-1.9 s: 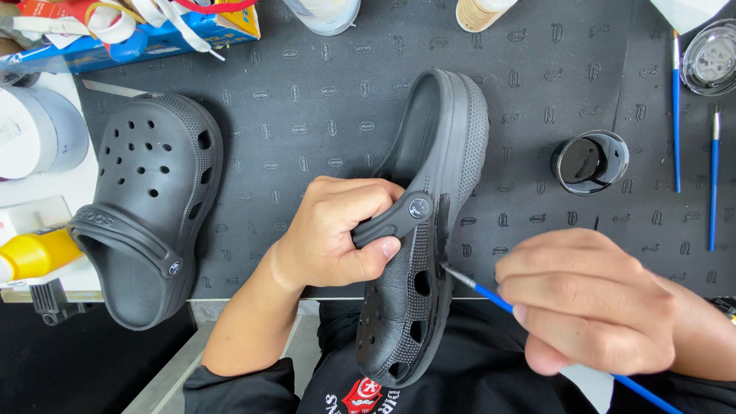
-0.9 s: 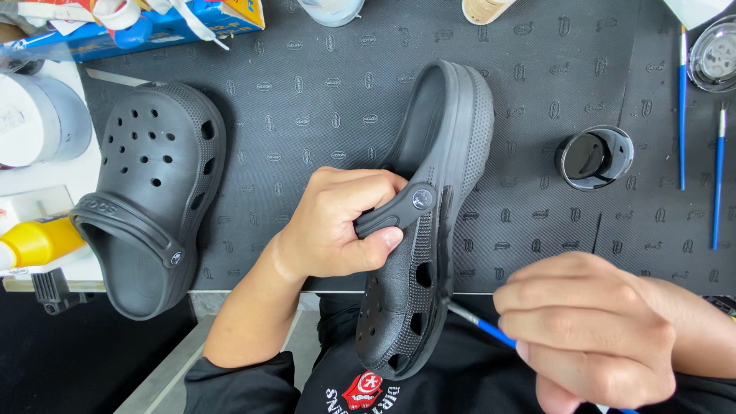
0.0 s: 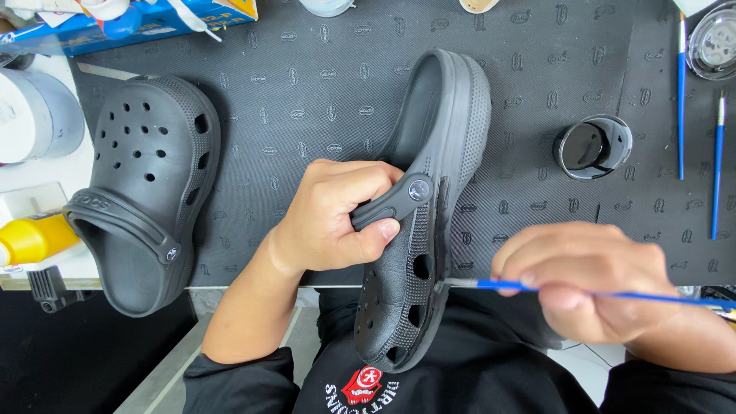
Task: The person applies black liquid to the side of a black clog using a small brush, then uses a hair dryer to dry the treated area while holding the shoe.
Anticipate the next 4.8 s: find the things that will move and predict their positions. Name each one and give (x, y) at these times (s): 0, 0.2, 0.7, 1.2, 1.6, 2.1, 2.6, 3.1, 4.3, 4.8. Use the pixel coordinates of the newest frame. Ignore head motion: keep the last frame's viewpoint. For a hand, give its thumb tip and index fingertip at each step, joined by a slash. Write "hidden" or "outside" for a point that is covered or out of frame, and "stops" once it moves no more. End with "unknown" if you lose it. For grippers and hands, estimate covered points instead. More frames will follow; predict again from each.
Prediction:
blue-handled paintbrush: (592, 293) (593, 273) (592, 329) (567, 355) (545, 373) (540, 401) (546, 410) (561, 376) (560, 391) (597, 264)
left hand: (392, 224)/(399, 197) (393, 226)/(387, 208) (391, 230)/(402, 199) (389, 230)/(400, 197) (391, 225)/(399, 197) (394, 220)/(394, 198) (393, 217)/(398, 196) (394, 213)/(400, 189) stops
right hand: (552, 296)/(534, 276) (596, 278)/(567, 251) (589, 351)/(552, 297) (577, 398)/(550, 324) (542, 387)/(546, 350) (508, 393)/(536, 377) outside/(534, 372) (533, 390)/(537, 335) (537, 406)/(525, 348) (607, 257)/(565, 242)

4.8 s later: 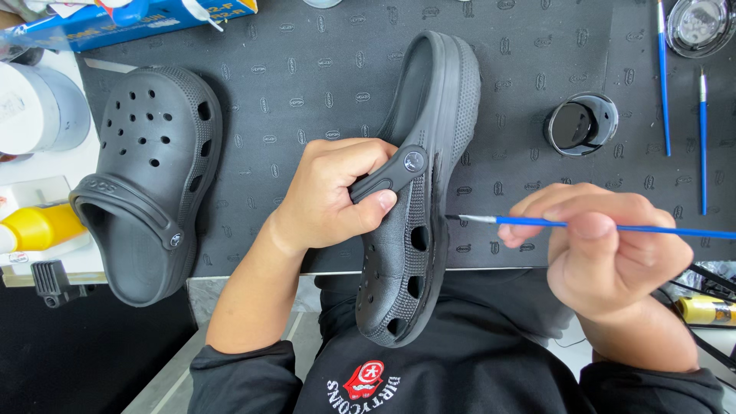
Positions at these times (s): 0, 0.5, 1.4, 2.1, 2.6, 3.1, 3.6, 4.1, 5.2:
blue-handled paintbrush: (589, 227) (595, 196) (595, 102) (592, 119) (580, 161) (574, 214) (578, 230) (592, 149) (579, 144)
right hand: (598, 217)/(558, 210) (610, 186)/(566, 184) (598, 91)/(556, 103) (590, 105)/(554, 113) (570, 159)/(551, 142) (520, 203)/(526, 175) (525, 233)/(527, 200) (582, 133)/(573, 157) (571, 135)/(531, 151)

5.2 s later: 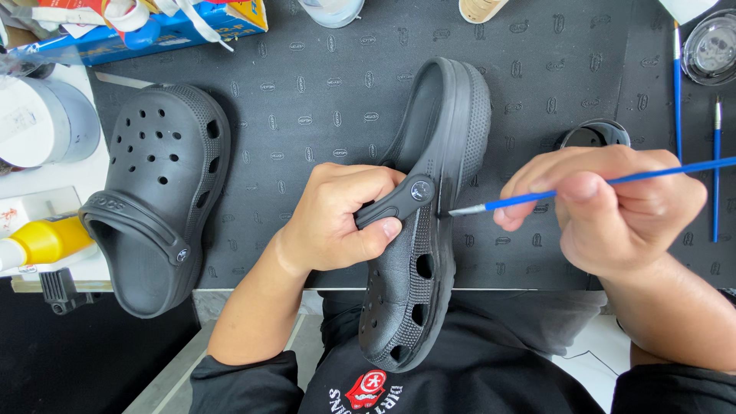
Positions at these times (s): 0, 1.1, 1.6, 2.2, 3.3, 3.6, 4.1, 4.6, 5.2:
black clog: (424, 212) (422, 210) (423, 207) (421, 211) (414, 215) (405, 185) (412, 194) (420, 170) (414, 173)
blue-handled paintbrush: (587, 186) (569, 297) (578, 280) (595, 282) (610, 333) (637, 216) (645, 320) (616, 339) (557, 360)
left hand: (395, 225)/(402, 201) (392, 221)/(404, 195) (396, 218)/(403, 193) (394, 217)/(402, 193) (389, 203)/(382, 191) (372, 165)/(368, 158) (381, 193)/(375, 178) (388, 184)/(377, 168) (383, 185)/(372, 172)
right hand: (578, 178)/(538, 188) (535, 296)/(514, 294) (580, 272)/(537, 282) (572, 269)/(539, 272) (600, 333)/(569, 286) (626, 206)/(572, 195) (615, 301)/(572, 271) (578, 325)/(556, 298) (543, 368)/(545, 329)

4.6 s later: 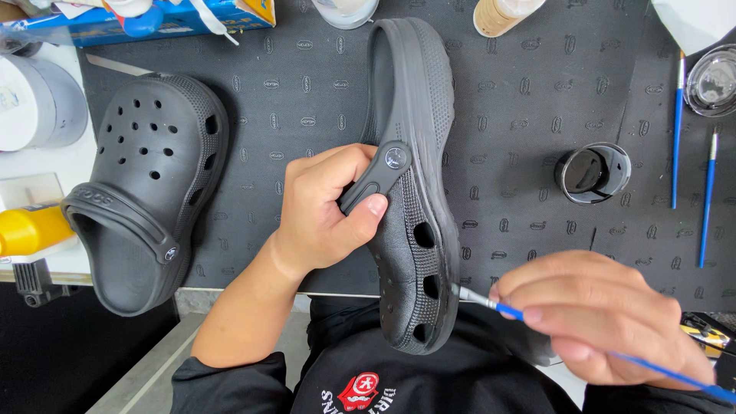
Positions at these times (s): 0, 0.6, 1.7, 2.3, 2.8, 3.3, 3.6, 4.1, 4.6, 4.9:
black clog: (414, 186) (408, 189) (406, 188) (407, 187) (408, 186) (406, 203) (406, 198) stops
blue-handled paintbrush: (592, 346) (539, 367) (537, 337) (529, 382) (518, 399) (565, 381) (588, 320) (582, 384) (593, 302) (593, 324)
right hand: (558, 333)/(538, 308) (526, 374)/(528, 338) (525, 353)/(522, 302) (504, 386)/(510, 352) (501, 395)/(511, 368) (522, 370)/(506, 340) (543, 310)/(518, 303) (523, 361)/(519, 328) (549, 285)/(525, 279) (549, 306)/(528, 285)

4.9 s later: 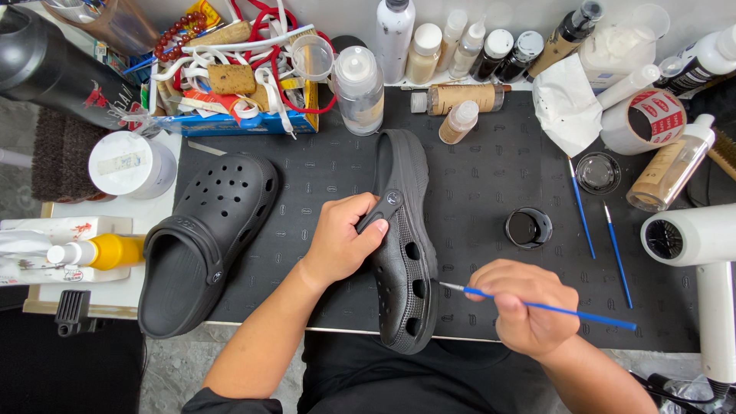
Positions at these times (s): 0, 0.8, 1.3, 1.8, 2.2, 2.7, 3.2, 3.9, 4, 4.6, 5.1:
blue-handled paintbrush: (535, 305) (497, 271) (470, 189) (468, 172) (456, 157) (454, 168) (466, 163) (455, 221) (464, 239) (511, 248) (595, 218)
left hand: (383, 224)/(379, 218) (383, 222)/(380, 215) (383, 222)/(379, 216) (383, 223)/(380, 217) (382, 222)/(380, 217) (385, 222)/(381, 216) (385, 224)/(382, 218) (382, 240)/(389, 231) (383, 240)/(390, 230) (382, 238)/(379, 233) (384, 235)/(381, 228)
right hand: (502, 292)/(490, 286) (503, 328)/(488, 313) (515, 248)/(495, 257) (507, 217)/(487, 236) (495, 188)/(479, 210) (496, 196)/(476, 212) (492, 182)/(472, 197) (468, 274)/(465, 263) (471, 292)/(468, 281) (546, 307)/(540, 284) (578, 226)/(580, 213)

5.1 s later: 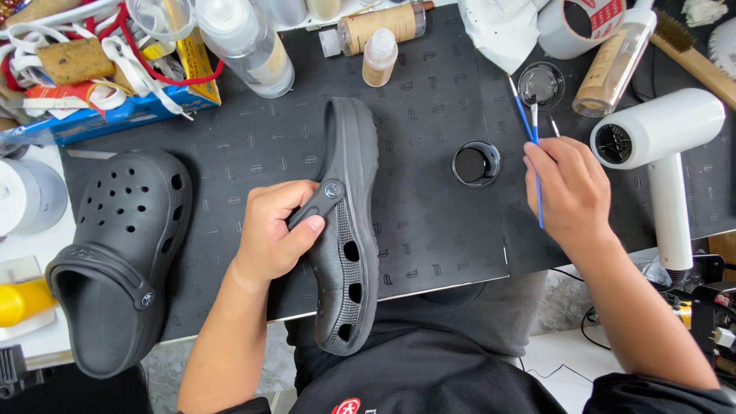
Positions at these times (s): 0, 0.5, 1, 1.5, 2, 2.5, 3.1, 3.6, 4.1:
blue-handled paintbrush: (537, 163) (499, 154) stops
white and gold hair dryer: (659, 129) (659, 129) (659, 129) (632, 146) (489, 240) (451, 259) (430, 308) (413, 324) (443, 271)
left hand: (322, 219)/(320, 209) (319, 239)/(321, 219) (320, 236)/(317, 216) (316, 222)/(306, 214) (320, 213)/(310, 201) stops
right hand: (530, 157)/(530, 142) (529, 154)/(521, 141) (615, 169)/(615, 157) (654, 207)/(650, 206) (559, 219)/(556, 202) (530, 220)/(570, 189) (524, 234)/(549, 215) (514, 243)/(534, 223) (518, 217)/(547, 187)

